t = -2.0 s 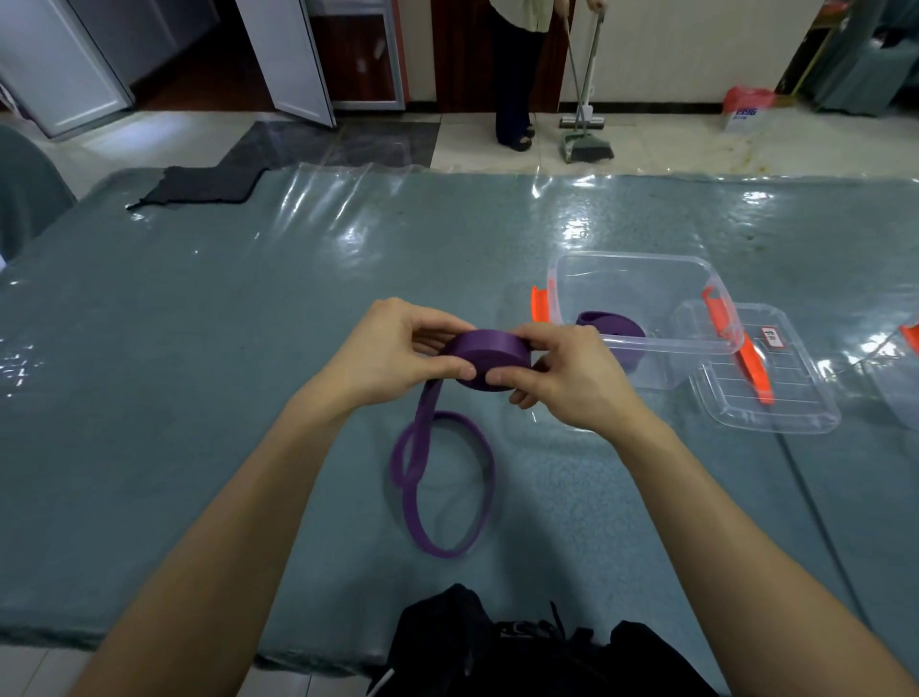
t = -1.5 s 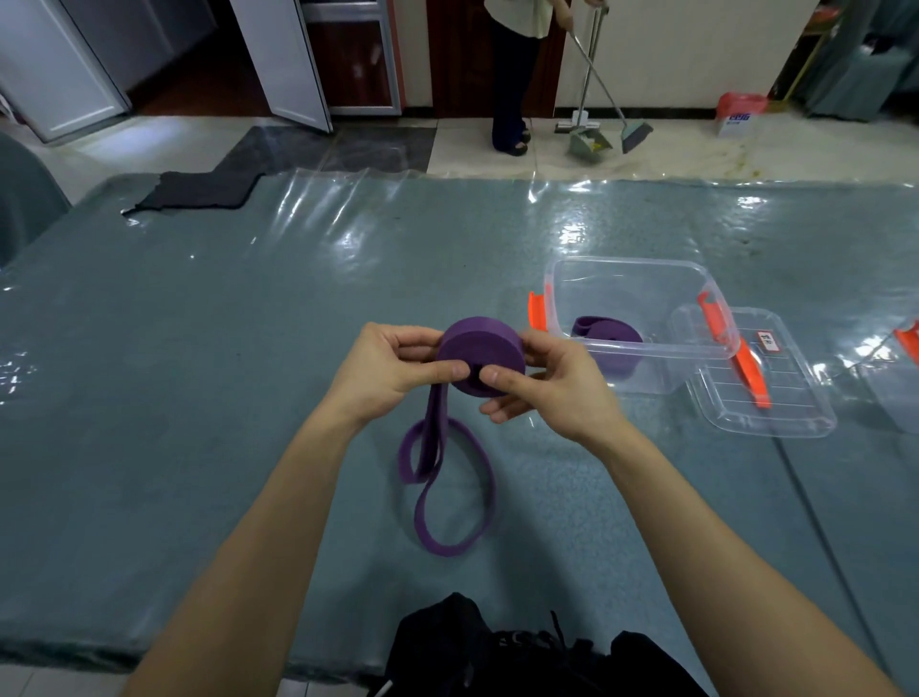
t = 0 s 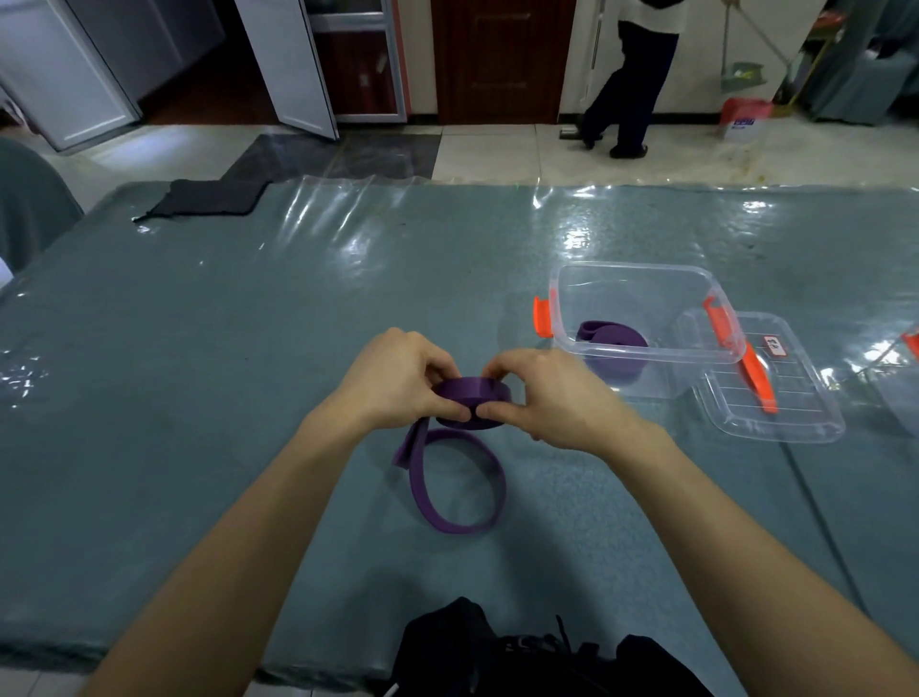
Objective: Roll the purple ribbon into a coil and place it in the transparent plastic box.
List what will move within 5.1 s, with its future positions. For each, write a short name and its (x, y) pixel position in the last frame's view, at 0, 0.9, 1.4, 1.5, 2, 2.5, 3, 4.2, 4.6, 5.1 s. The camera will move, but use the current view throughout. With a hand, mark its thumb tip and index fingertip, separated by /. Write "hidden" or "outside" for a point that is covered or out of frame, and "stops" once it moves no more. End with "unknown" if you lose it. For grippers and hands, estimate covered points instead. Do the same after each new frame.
purple ribbon: (471, 402) (485, 395) (490, 390) (495, 385) (507, 372) (534, 323) (517, 408) (517, 420) (479, 409) (475, 382)
left hand: (474, 417)/(463, 395) (465, 408)/(461, 380) (463, 416)/(472, 379) (463, 412)/(469, 378) (491, 379)/(492, 346) (510, 328)/(512, 298) (525, 396)/(519, 379) (386, 532)/(366, 492) (454, 418)/(440, 372) (460, 401)/(448, 367)
right hand: (479, 400)/(487, 384) (497, 407)/(497, 390) (496, 397)/(501, 380) (502, 389)/(505, 374) (504, 380)/(512, 365) (538, 336)/(540, 304) (530, 440)/(517, 357) (514, 463)/(533, 385) (486, 434)/(494, 359) (483, 401)/(495, 326)

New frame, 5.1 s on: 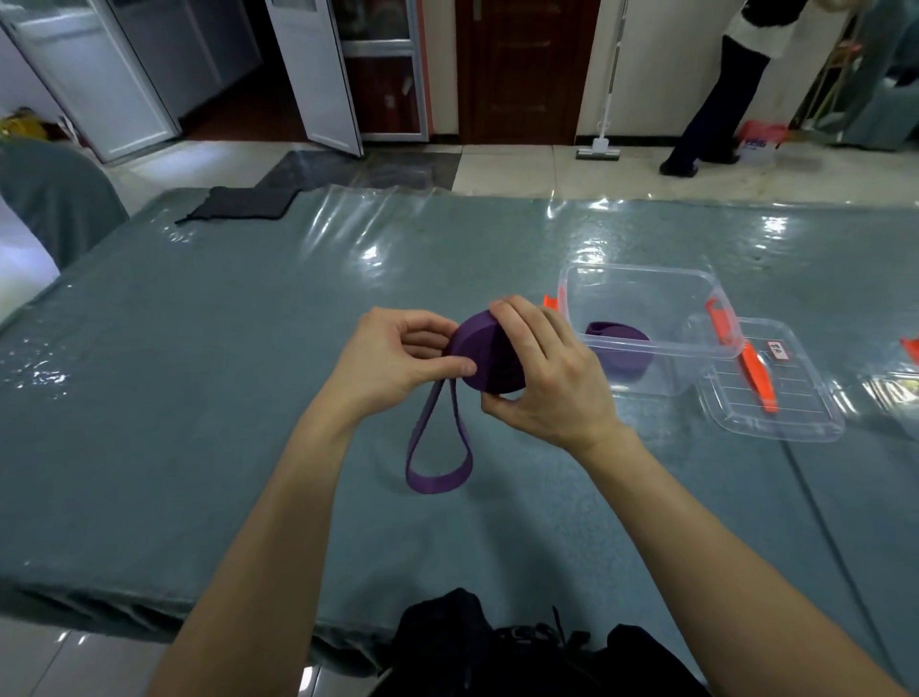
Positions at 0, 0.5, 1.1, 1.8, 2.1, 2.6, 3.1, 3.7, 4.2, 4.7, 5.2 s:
purple ribbon: (485, 354) (476, 385) (477, 368) (467, 411) (467, 409) (484, 358) (474, 401) (574, 395) (657, 309) (641, 293) (621, 343)
left hand: (472, 368)/(462, 339) (456, 392)/(460, 366) (456, 386)/(454, 358) (454, 417)/(450, 398) (464, 411)/(455, 390) (446, 389)/(451, 361) (460, 410)/(452, 392) (575, 375)/(559, 334) (638, 309)/(640, 270) (634, 294)/(628, 273) (595, 330)/(600, 330)
right hand: (492, 373)/(505, 305) (484, 393)/(491, 367) (488, 382)/(498, 362) (473, 437)/(490, 370) (475, 420)/(493, 410) (509, 374)/(505, 353) (482, 420)/(492, 380) (591, 405)/(584, 390) (671, 312)/(661, 312) (641, 325)/(664, 289) (626, 364)/(649, 333)

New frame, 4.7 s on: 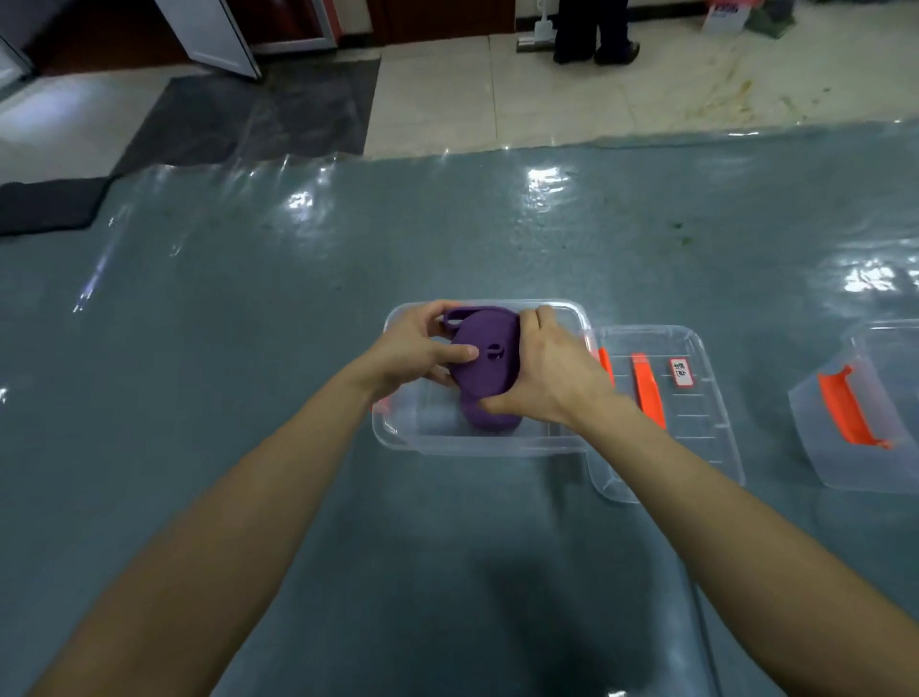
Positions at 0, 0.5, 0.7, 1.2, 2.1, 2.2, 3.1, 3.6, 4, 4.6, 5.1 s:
purple ribbon: (487, 351) (487, 392) (481, 391) (479, 385) (490, 383) stops
clear lid with orange handle: (655, 402) (655, 402) (655, 402) (655, 402) (655, 402) (658, 414) (705, 320) (475, 324) (474, 344) (481, 363) (484, 366)
left hand: (475, 357)/(474, 317) (459, 372)/(467, 369) (459, 386)/(460, 376) (467, 379)/(469, 367) (511, 406)/(497, 417) (545, 426)/(519, 429) (531, 387)/(529, 402) (389, 351)/(375, 339) (381, 363)/(367, 363) (391, 375)/(377, 379) (385, 375)/(381, 373)
right hand: (482, 404)/(521, 337) (485, 430)/(522, 375) (484, 431)/(517, 373) (480, 429)/(517, 369) (594, 363)/(571, 344) (657, 400)/(642, 391) (715, 360)/(738, 367) (574, 321)/(605, 279) (582, 352)/(586, 332) (573, 360)/(584, 378) (595, 361)/(597, 355)

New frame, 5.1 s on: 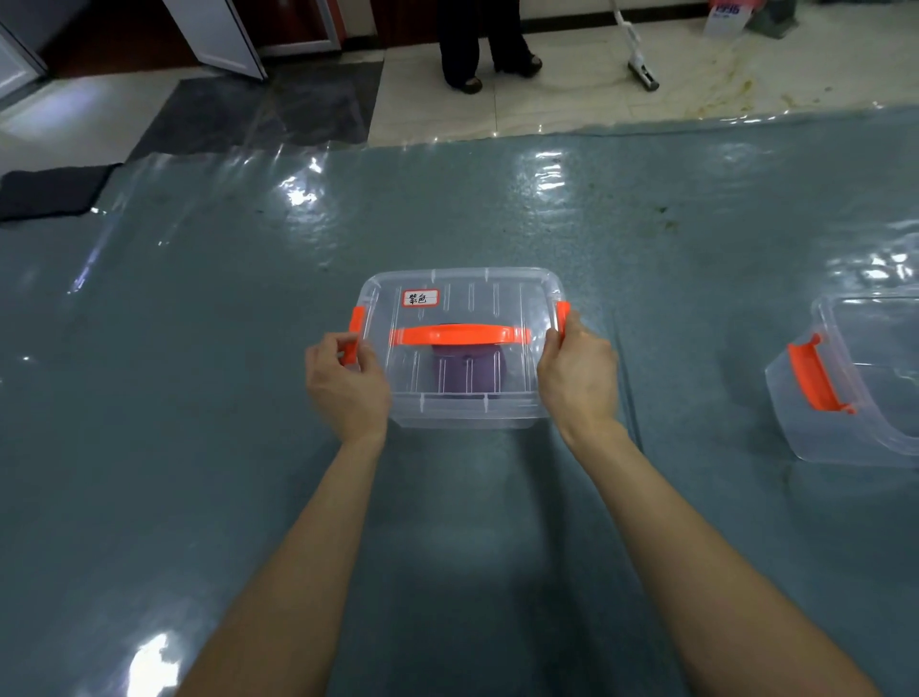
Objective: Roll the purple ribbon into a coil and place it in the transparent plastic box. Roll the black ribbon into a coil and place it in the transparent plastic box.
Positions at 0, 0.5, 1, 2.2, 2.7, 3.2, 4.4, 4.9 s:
left hand: (361, 344)/(357, 341) (392, 453)/(371, 422) (656, 566)/(628, 544) outside outside outside (762, 628)/(755, 603) (781, 578)/(784, 583)
right hand: (565, 330)/(568, 325) (588, 452)/(591, 440) (832, 624)/(839, 622) outside outside outside outside outside

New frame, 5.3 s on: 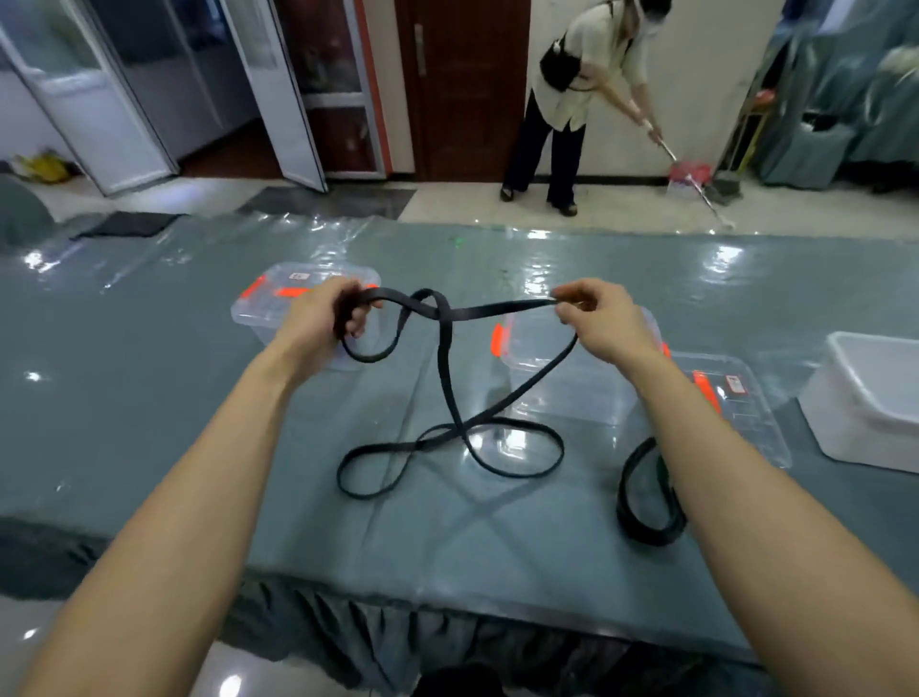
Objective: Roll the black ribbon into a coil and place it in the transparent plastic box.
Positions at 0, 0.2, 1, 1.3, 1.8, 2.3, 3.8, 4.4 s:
black ribbon: (448, 388) (444, 380) (370, 379) (403, 354) (401, 356) (420, 373) (535, 402) (573, 411)
left hand: (356, 285)/(380, 309) (360, 272)/(384, 270) (330, 182)/(355, 163) (309, 144)/(336, 120) (245, 148)/(262, 123) (216, 323)/(267, 304) (595, 356)/(602, 341) (635, 367)/(645, 352)
right hand: (559, 309)/(553, 297) (503, 310)/(508, 295) (389, 328)/(380, 305) (378, 280)/(410, 245) (407, 390)/(403, 376) (461, 305)/(484, 303) (623, 323)/(609, 341) (664, 363)/(645, 366)

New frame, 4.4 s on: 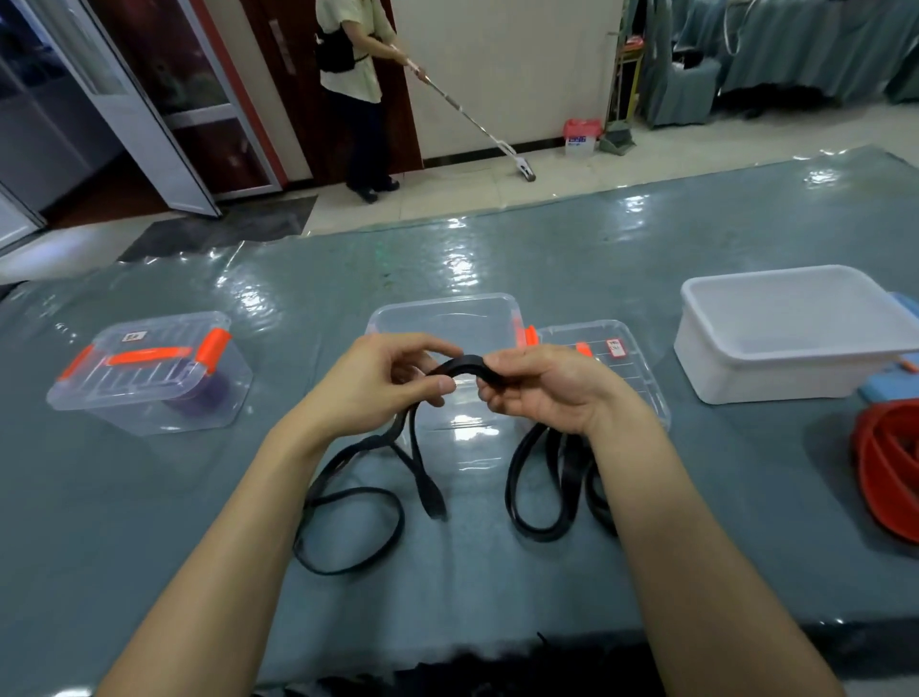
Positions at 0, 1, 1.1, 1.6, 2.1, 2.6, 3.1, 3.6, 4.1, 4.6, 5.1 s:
black ribbon: (395, 446) (391, 440) (389, 437) (387, 423) (397, 398) (404, 380) (408, 383) (412, 374) (425, 362) (395, 412) (420, 375)
left hand: (450, 381)/(461, 361) (424, 376)/(427, 366) (423, 378)/(429, 370) (434, 359)/(441, 353) (428, 350)/(434, 333) (425, 338)/(431, 321) (424, 344)/(433, 341) (436, 339)/(441, 320) (428, 314)/(428, 295) (413, 359)/(421, 351) (412, 334)/(418, 316)
right hand: (488, 366)/(472, 373) (450, 361)/(446, 359) (448, 365)/(449, 366) (437, 374)/(449, 365) (447, 341)/(454, 332) (448, 336)/(456, 323) (438, 362)/(448, 342) (453, 344)/(456, 340) (448, 315)/(450, 308) (422, 369)/(435, 366) (433, 330)/(436, 325)

